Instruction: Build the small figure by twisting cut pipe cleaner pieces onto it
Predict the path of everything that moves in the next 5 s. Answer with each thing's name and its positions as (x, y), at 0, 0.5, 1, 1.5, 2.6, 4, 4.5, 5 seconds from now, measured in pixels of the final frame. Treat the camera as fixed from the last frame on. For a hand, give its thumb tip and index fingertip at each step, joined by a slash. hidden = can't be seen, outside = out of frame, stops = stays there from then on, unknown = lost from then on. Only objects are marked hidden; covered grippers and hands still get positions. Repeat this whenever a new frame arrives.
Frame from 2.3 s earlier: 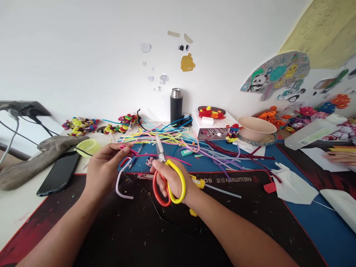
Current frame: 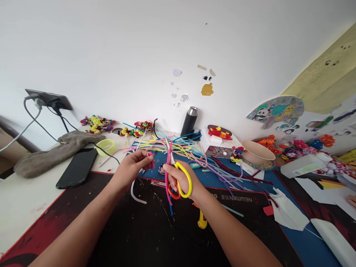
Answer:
scissors with red and yellow handles: (176, 171) (188, 166) (185, 146) (176, 159) (178, 177) (178, 181) (175, 183) (181, 179)
short pink pipe cleaner piece: (151, 159) (152, 163) (152, 161) (157, 162) (165, 172) stops
long pink pipe cleaner: (167, 172) (178, 170) (174, 130) (177, 183) (175, 160) stops
blue pipe cleaner: (171, 206) (174, 199) (182, 198) (188, 198) hidden hidden hidden hidden
left hand: (158, 157)/(152, 161) (158, 158)/(153, 163) (159, 158)/(151, 162) (159, 158)/(154, 162) (166, 171)/(160, 173) (166, 168)/(159, 172) (166, 170)/(158, 174) (167, 171)/(156, 175)
right hand: (159, 164)/(169, 177) (176, 159)/(177, 169) (175, 145)/(181, 148) (162, 158)/(166, 160) (172, 176)/(173, 178) (170, 179)/(171, 183) (169, 181)/(168, 183) (172, 175)/(172, 178)

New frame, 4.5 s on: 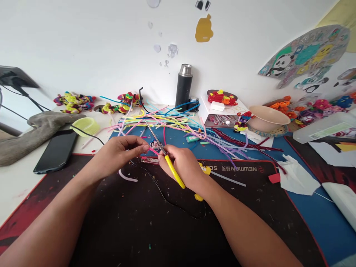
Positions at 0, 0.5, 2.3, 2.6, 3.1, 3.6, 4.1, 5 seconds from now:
scissors with red and yellow handles: (168, 159) (174, 154) (168, 155) (175, 139) (191, 123) (181, 122) (189, 129) (172, 149)
yellow hot glue gun: (204, 174) (204, 174) (201, 155) (200, 151) stops
right hand: (159, 157)/(160, 159) (161, 151)/(162, 154) (146, 161)/(152, 160) (156, 134)/(160, 137) (175, 122)/(180, 125) (166, 120)/(171, 124) (178, 126)/(184, 125) (156, 150)/(160, 152)

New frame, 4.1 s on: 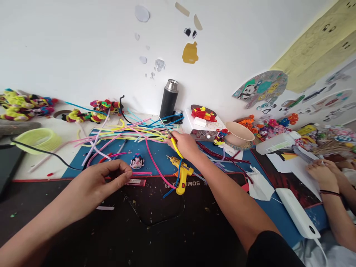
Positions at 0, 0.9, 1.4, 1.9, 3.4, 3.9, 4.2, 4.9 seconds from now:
scissors with red and yellow handles: (174, 143) (157, 170) (158, 172) (157, 180) (160, 176) (158, 180) stops
left hand: (136, 172)/(127, 182) (137, 169)/(129, 180) (137, 174)/(134, 181) (136, 175)/(130, 182) (138, 175)/(132, 180) (141, 179)/(133, 184) (145, 175)/(133, 180) (141, 179)/(139, 175)
right hand: (162, 140)/(168, 139) (138, 173)/(144, 174) (143, 175)/(147, 176) (144, 179)/(146, 181) (144, 179)/(148, 181) (144, 181)/(146, 183) (141, 183)/(144, 185) (135, 188)/(143, 186)

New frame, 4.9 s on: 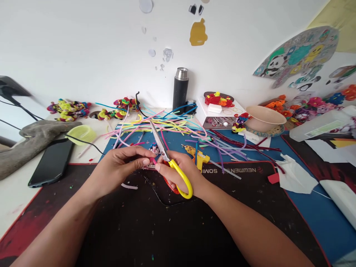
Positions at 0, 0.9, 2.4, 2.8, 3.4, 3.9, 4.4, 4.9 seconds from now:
scissors with red and yellow handles: (171, 165) (170, 166) (165, 171) (164, 175) (173, 163) stops
left hand: (156, 160)/(155, 159) (156, 161)/(155, 164) (150, 164)/(150, 168) (150, 169)/(149, 172) (157, 156)/(151, 162) (157, 159)/(154, 164) (154, 162)/(156, 163) (154, 163)/(159, 161)
right hand: (152, 169)/(159, 168) (150, 174)/(160, 172) (158, 171)/(159, 173) (156, 174)/(160, 177) (159, 166)/(164, 168) (157, 169)/(161, 170) (155, 170)/(162, 171) (155, 169)/(161, 170)

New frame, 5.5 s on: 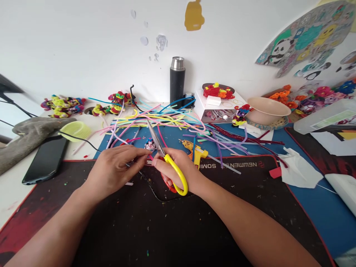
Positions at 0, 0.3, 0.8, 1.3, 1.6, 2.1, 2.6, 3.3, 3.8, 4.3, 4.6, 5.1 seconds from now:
scissors with red and yellow handles: (167, 159) (168, 160) (167, 160) (168, 160) (168, 160) (152, 184) (140, 193) stops
short pink pipe cleaner piece: (152, 156) (151, 155) (150, 158) (151, 159) (151, 159) (101, 120) (137, 139) (148, 151) (150, 156) (149, 151) (147, 150) (150, 153)
left hand: (147, 156)/(151, 156) (148, 156)/(150, 149) (146, 155)/(147, 157) (147, 157)/(148, 160) (146, 157)/(146, 160) (99, 120)/(87, 125) (129, 137)/(128, 142) (139, 149)/(141, 150) (143, 152)/(144, 155) (143, 149)/(142, 151) (145, 146)/(140, 149) (149, 149)/(144, 154)
right hand: (147, 164)/(156, 165) (149, 163)/(158, 165) (150, 162)/(156, 166) (147, 162)/(157, 165) (150, 159)/(156, 163) (139, 191)/(147, 177) (139, 183)/(139, 180) (151, 153)/(156, 160) (153, 158)/(156, 165) (153, 154)/(157, 160) (152, 153)/(156, 155) (153, 152)/(157, 154)

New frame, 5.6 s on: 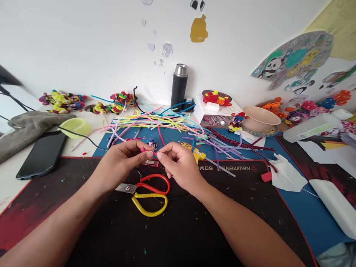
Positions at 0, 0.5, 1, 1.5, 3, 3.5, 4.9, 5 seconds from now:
short pink pipe cleaner piece: (151, 152) (154, 161) (151, 157) (151, 156) (153, 152) stops
left hand: (160, 152)/(152, 156) (150, 157)/(152, 162) (158, 153)/(150, 156) stops
right hand: (156, 153)/(160, 157) (155, 165)/(158, 168) (154, 157)/(157, 158) (156, 163)/(159, 165) (158, 155)/(161, 158) (155, 159)/(158, 162) stops

